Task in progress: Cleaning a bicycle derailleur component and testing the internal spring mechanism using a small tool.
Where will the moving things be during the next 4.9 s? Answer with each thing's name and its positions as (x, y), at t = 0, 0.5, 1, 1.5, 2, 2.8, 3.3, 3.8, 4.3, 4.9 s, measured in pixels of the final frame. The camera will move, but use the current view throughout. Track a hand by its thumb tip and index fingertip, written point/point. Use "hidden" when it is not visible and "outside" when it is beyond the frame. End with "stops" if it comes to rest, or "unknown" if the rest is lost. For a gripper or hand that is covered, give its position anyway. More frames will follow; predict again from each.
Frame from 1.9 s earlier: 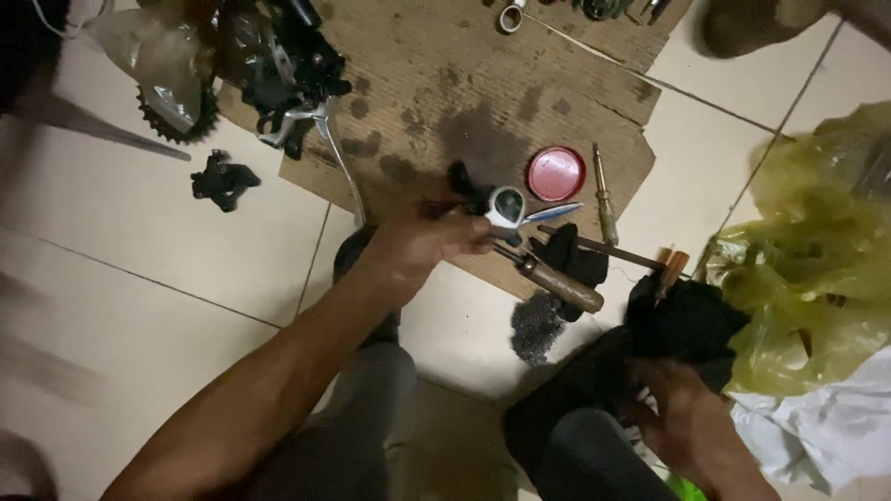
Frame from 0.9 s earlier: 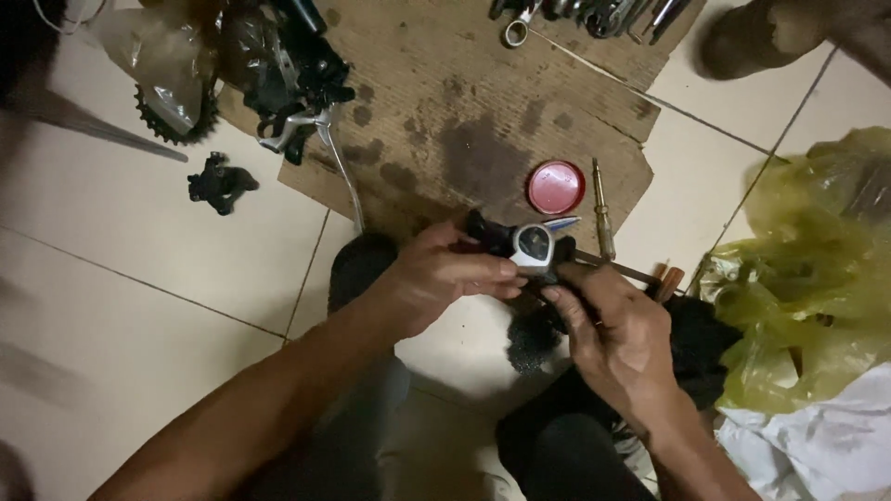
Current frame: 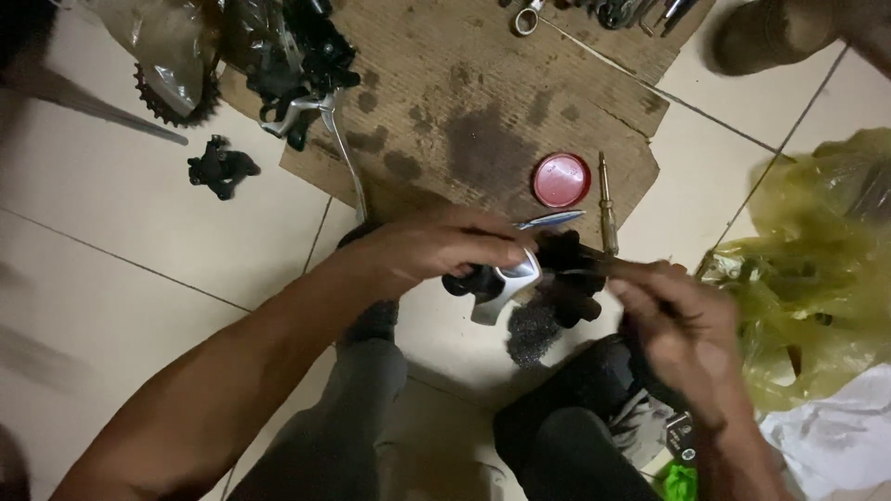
silver and black bicycle shifter: (504, 276) (506, 235) (513, 221) (520, 222) (522, 210) (459, 193) (451, 202) (442, 211) stops
thin steel cable: (571, 271) (561, 279) (548, 274) (546, 274) (566, 275) (572, 260) (564, 266) (551, 270) stops
left hand: (518, 253)/(537, 248) (488, 204)/(503, 197) (484, 211)/(495, 192) (492, 217)/(504, 187) (487, 202)/(508, 201) (461, 190)/(455, 157) (477, 220)/(480, 208) (513, 223)/(526, 224) (546, 249)/(557, 240) (542, 252)/(557, 257)
right hand: (615, 292)/(615, 270) (597, 312)/(590, 300) (563, 322)/(558, 310) (551, 315)/(549, 300) (569, 312)/(572, 279) (580, 309)/(581, 279) (572, 312)/(574, 281) (556, 315)/(556, 285) (567, 282)/(563, 267) (570, 283)/(570, 267)

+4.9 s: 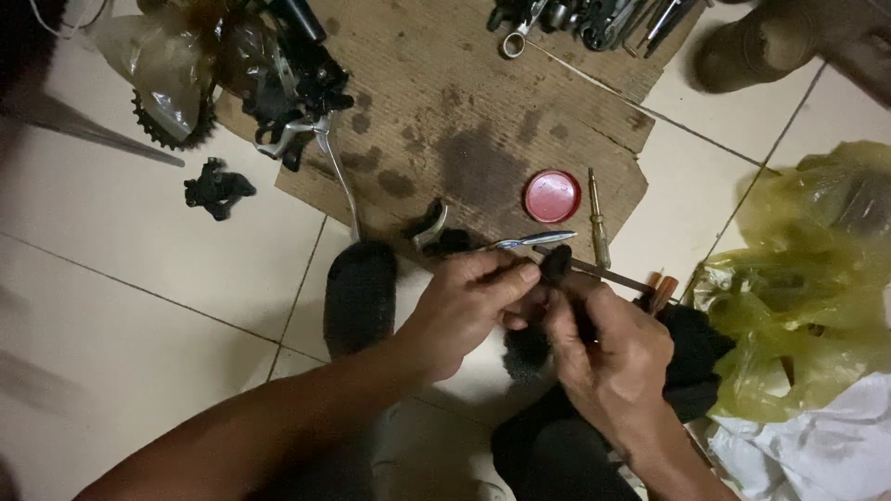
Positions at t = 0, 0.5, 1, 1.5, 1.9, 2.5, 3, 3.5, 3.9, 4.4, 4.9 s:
thin steel cable: (542, 289) (541, 297) (541, 303) (541, 310) (528, 321) hidden hidden hidden (504, 336) (524, 333) (485, 243)
left hand: (532, 270)/(547, 274) (534, 281)/(536, 299) (525, 292)/(523, 301) (531, 312)/(529, 303) (519, 327)/(518, 315) (502, 348)/(502, 355) (490, 322)/(485, 326) (515, 334)/(504, 318) (472, 338)/(469, 332) (473, 332)/(508, 331) (442, 250)/(478, 242)
right hand: (559, 301)/(558, 286) (549, 295)/(545, 293) (542, 305)/(540, 316) (544, 317)/(542, 319) (530, 331)/(528, 334) (504, 351)/(500, 355) (512, 341)/(503, 334) (515, 337)/(505, 327) (565, 365)/(546, 351) (590, 352)/(592, 332) (634, 322)/(633, 310)

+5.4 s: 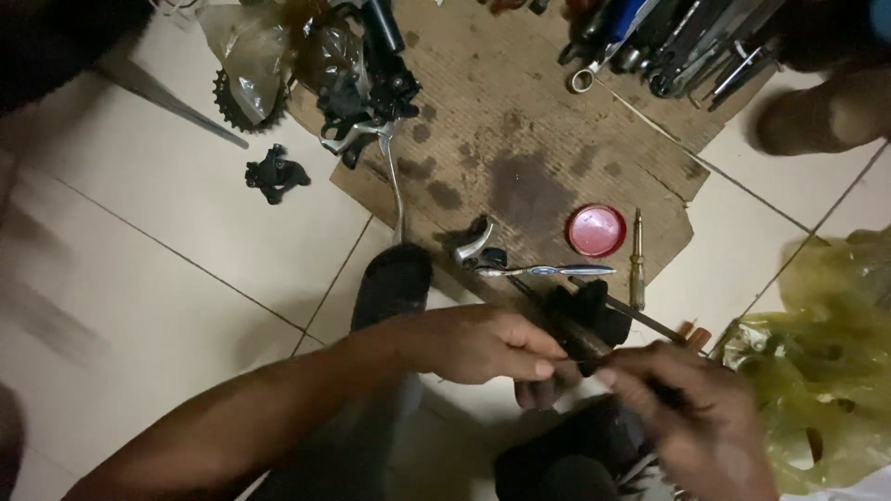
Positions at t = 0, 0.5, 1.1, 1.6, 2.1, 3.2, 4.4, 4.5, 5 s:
thin steel cable: (578, 360) (536, 232) (581, 348) (534, 229) (578, 351) (562, 326) (545, 292) (544, 292) (561, 325)
left hand: (549, 374)/(575, 385) (488, 238)/(509, 235) (560, 352)/(570, 371) (477, 200)/(498, 203) (552, 371)/(565, 369) (560, 333)/(546, 345) (514, 282)/(528, 286) (515, 280)/(527, 285) (528, 307)/(544, 313)
right hand: (603, 383)/(602, 374) (675, 342)/(678, 330) (605, 361)/(603, 359) (659, 341)/(661, 322) (609, 371)/(608, 356) (562, 364)/(575, 354) (677, 325)/(678, 300) (673, 326)/(671, 304) (645, 295)/(645, 280)

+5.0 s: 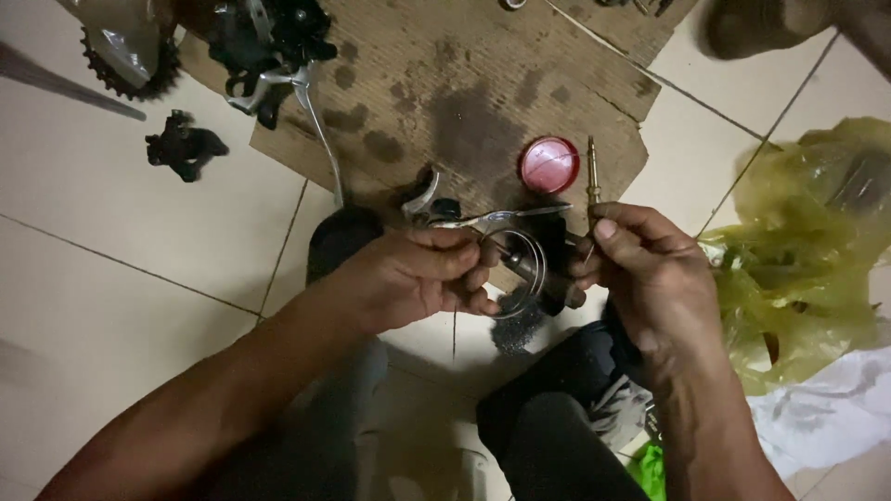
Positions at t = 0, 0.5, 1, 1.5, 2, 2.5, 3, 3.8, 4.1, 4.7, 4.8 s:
thin steel cable: (510, 273) (484, 215) (514, 243) (515, 275) (519, 280) (507, 254) (470, 205) (514, 245) (524, 247) (509, 250) (486, 252)
left hand: (472, 258)/(490, 262) (457, 214)/(467, 217) (486, 248)/(510, 246) (487, 255)/(493, 269) (497, 272)/(513, 273) (485, 244)/(500, 256) (442, 188)/(444, 202) (489, 235)/(492, 235) (498, 240)/(503, 233) (491, 223)/(493, 230) (458, 212)/(467, 213)
right hand: (595, 228)/(594, 212) (563, 312)/(558, 307) (565, 322)/(538, 321) (565, 228)/(567, 228) (543, 239)/(540, 229) (511, 292)/(513, 250) (577, 281)/(572, 275) (556, 238)/(564, 240) (554, 251)/(539, 242) (503, 307)/(521, 260) (507, 334)/(497, 306)

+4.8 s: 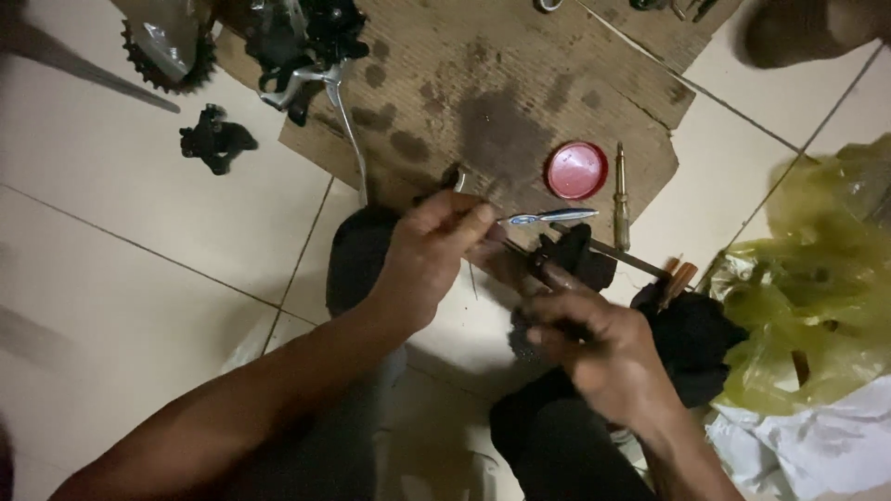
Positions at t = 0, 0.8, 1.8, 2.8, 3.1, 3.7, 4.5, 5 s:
thin steel cable: (512, 255) (515, 300) (528, 303) (515, 285) (528, 288) (541, 288) outside outside
left hand: (486, 213)/(494, 214) (523, 260)/(518, 293) (523, 279)/(529, 278) (511, 256)/(520, 257) (515, 258)/(525, 269) (521, 257)/(529, 256) (520, 307)/(528, 297) (518, 298)/(525, 287)
right hand: (530, 338)/(521, 309) (539, 307)/(528, 288) (521, 301)/(519, 277) (595, 289)/(587, 285) (580, 260)/(575, 246) (586, 292)/(578, 261) outside/(881, 380) outside

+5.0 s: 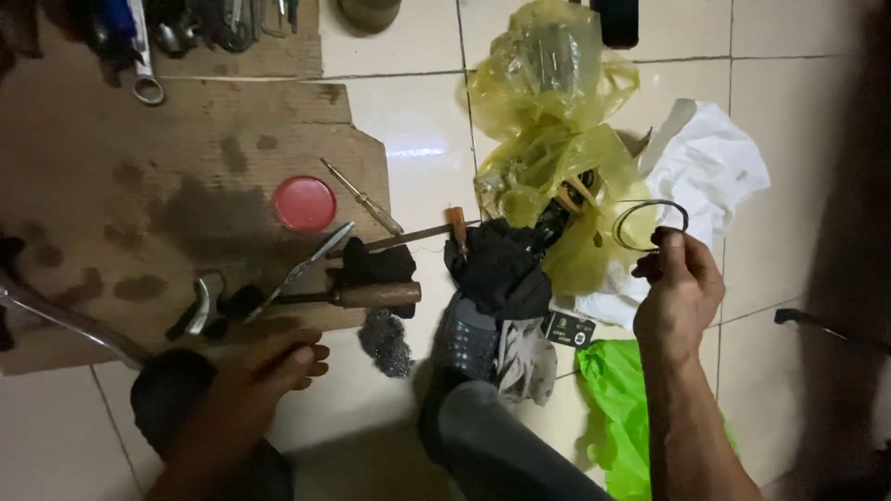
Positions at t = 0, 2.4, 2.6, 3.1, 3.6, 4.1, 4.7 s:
silver and black bicycle shifter: (206, 306) (206, 306) (206, 300) (173, 310) (205, 314) (226, 319) (211, 316)
thin steel cable: (650, 225) (395, 143) (291, 195) (106, 256) stops
left hand: (306, 354)/(320, 333) outside (213, 326)/(166, 306) (147, 353)/(136, 301) (149, 366)/(168, 315) (158, 348)/(181, 301) (151, 327)/(169, 298)
right hand: (673, 235)/(659, 231) (420, 165)/(415, 159) (301, 210)/(294, 190) (173, 363)/(133, 304) (212, 317)/(206, 305) (219, 356)/(220, 307) (215, 337)/(226, 321)

